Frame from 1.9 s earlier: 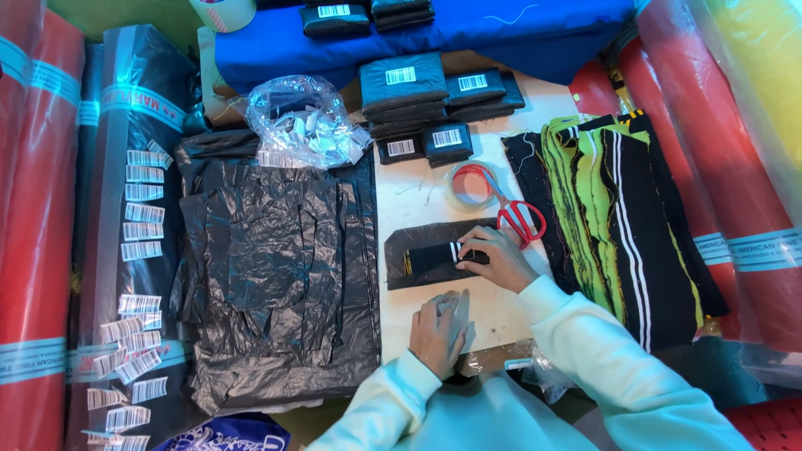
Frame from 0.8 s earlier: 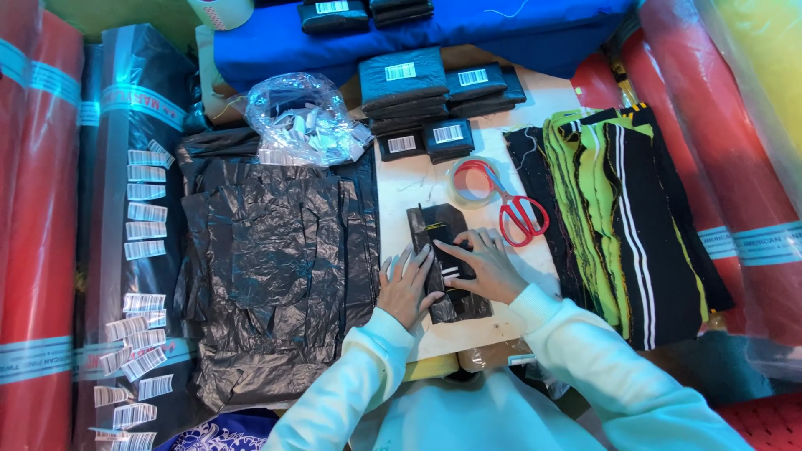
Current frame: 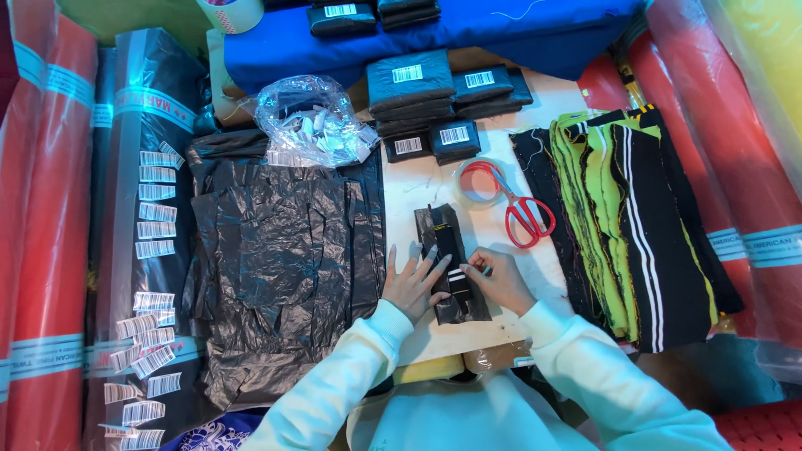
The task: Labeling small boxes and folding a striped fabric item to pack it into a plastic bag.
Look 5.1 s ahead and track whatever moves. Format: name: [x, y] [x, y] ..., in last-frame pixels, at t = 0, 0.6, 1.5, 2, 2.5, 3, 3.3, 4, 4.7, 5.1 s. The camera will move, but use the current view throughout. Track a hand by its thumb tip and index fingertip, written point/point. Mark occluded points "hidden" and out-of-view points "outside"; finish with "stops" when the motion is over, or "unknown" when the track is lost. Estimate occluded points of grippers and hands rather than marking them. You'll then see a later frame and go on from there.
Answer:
left hand: [449, 293]/[450, 260] [449, 293]/[441, 256] [424, 285]/[432, 262] [439, 268]/[427, 260] [435, 281]/[430, 260] [419, 279]/[419, 270] [424, 276]/[425, 271] [431, 276]/[425, 269] [429, 276]/[439, 249] [441, 269]/[439, 270]
right hand: [463, 268]/[467, 267] [448, 274]/[453, 270] [434, 275]/[456, 255] [466, 265]/[462, 259] [459, 282]/[471, 238] [488, 244]/[487, 234] [448, 281]/[446, 245] [454, 281]/[440, 271] [456, 276]/[450, 249] [464, 267]/[454, 251]

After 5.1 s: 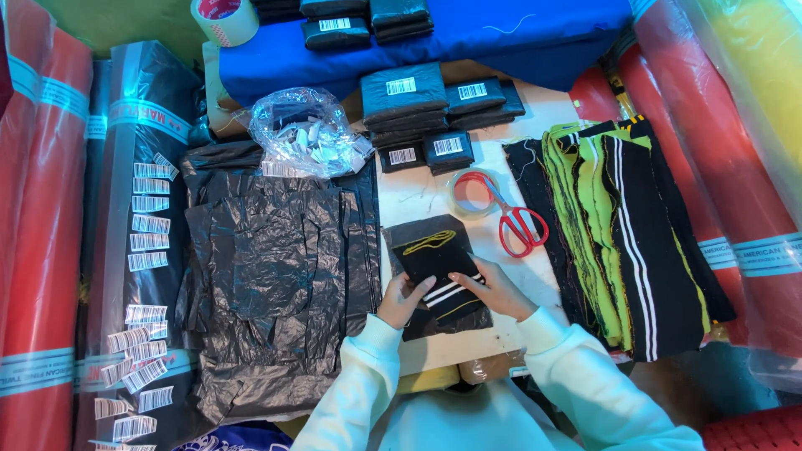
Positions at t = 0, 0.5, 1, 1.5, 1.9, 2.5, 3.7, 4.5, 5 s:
black fabric piece with white stripes: [440, 274] [433, 282] [421, 279] [418, 283] [430, 291] [431, 266] stops
left hand: [436, 278]/[434, 279] [422, 265]/[421, 263] [397, 258]/[411, 251] [408, 261]/[411, 253] [430, 265]/[436, 249] [431, 247]/[410, 226] [424, 276]/[419, 239] [456, 302]/[442, 248] [455, 303]/[436, 247]
right hand: [458, 276]/[449, 260] [447, 301]/[447, 273] [458, 298]/[430, 289] [461, 302]/[434, 301] [432, 316]/[430, 313] [438, 292]/[452, 278] [432, 298]/[431, 245] [464, 261]/[471, 238] [444, 268]/[447, 268]

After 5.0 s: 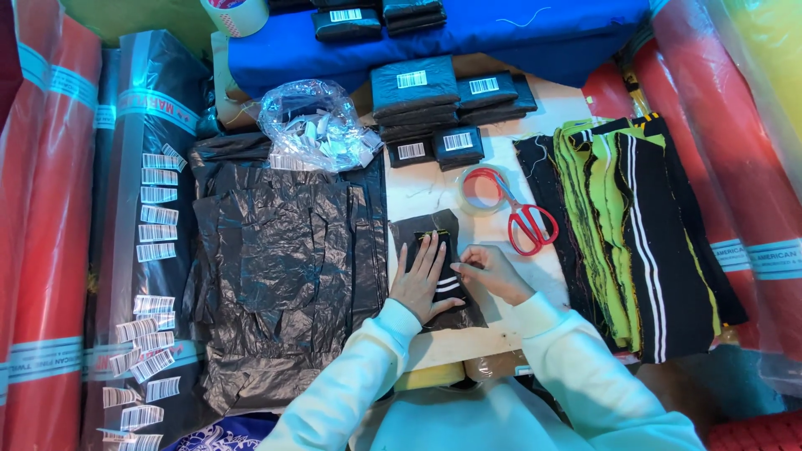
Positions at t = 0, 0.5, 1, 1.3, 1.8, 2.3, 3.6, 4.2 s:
black fabric piece with white stripes: [441, 269] [439, 270] [437, 271] [436, 271] [435, 271] [433, 272] [459, 266] hidden
small black plastic bag: [437, 271] [433, 271] [432, 270] [430, 270] [431, 271] [430, 273] [458, 263] [455, 261]
left hand: [464, 302]/[446, 245] [462, 302]/[442, 244] [457, 306]/[437, 244] [456, 308]/[436, 245] [426, 282]/[439, 264] [442, 270]/[437, 269] [444, 282]/[445, 271] [437, 263]/[437, 262]
right hand: [453, 267]/[457, 266] [453, 278]/[445, 272] [448, 290]/[440, 256] [440, 297]/[434, 251] [440, 299]/[438, 250] [435, 302]/[441, 294] [469, 279]/[477, 276] [472, 265]/[473, 262]

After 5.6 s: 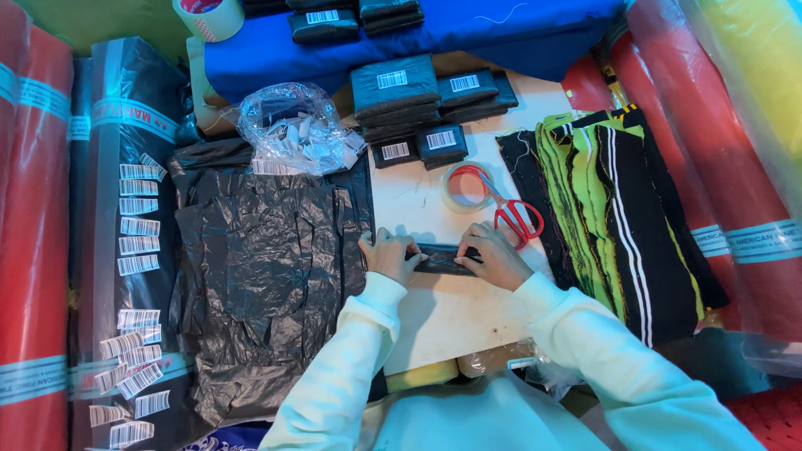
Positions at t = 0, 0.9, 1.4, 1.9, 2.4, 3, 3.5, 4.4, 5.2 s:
left hand: [421, 254]/[414, 257] [437, 280]/[433, 254] [438, 282]/[435, 257] [440, 282]/[441, 259] [443, 282]/[440, 259] [448, 293]/[439, 263] [452, 301]/[438, 264] [452, 307]/[437, 237] [453, 306]/[438, 235]
right hand: [459, 261]/[463, 256] [457, 281]/[448, 270] [442, 287]/[441, 256] [441, 292]/[433, 239] [442, 293]/[435, 241] [449, 297]/[444, 245] [446, 288]/[443, 258] [447, 288]/[440, 246] [492, 173]/[497, 173]

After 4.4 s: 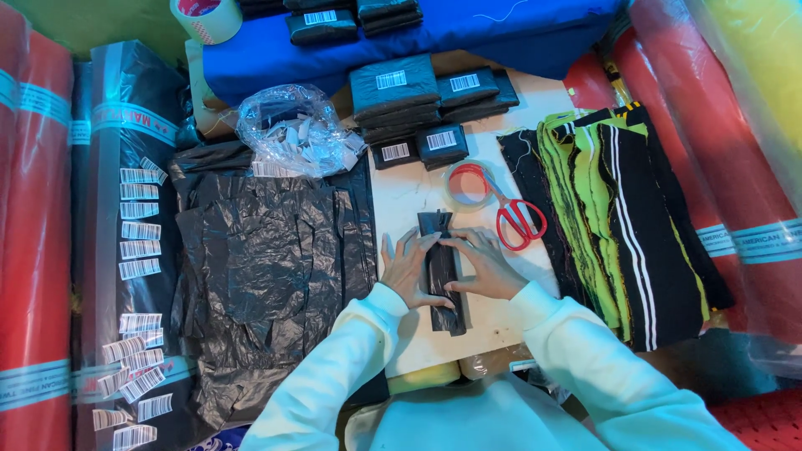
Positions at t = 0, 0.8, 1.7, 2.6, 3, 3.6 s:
right hand: [447, 287]/[440, 244] [493, 170]/[497, 170] [507, 217]/[519, 208] [483, 181]/[486, 190] [481, 171]/[480, 173] [468, 235]/[464, 228]

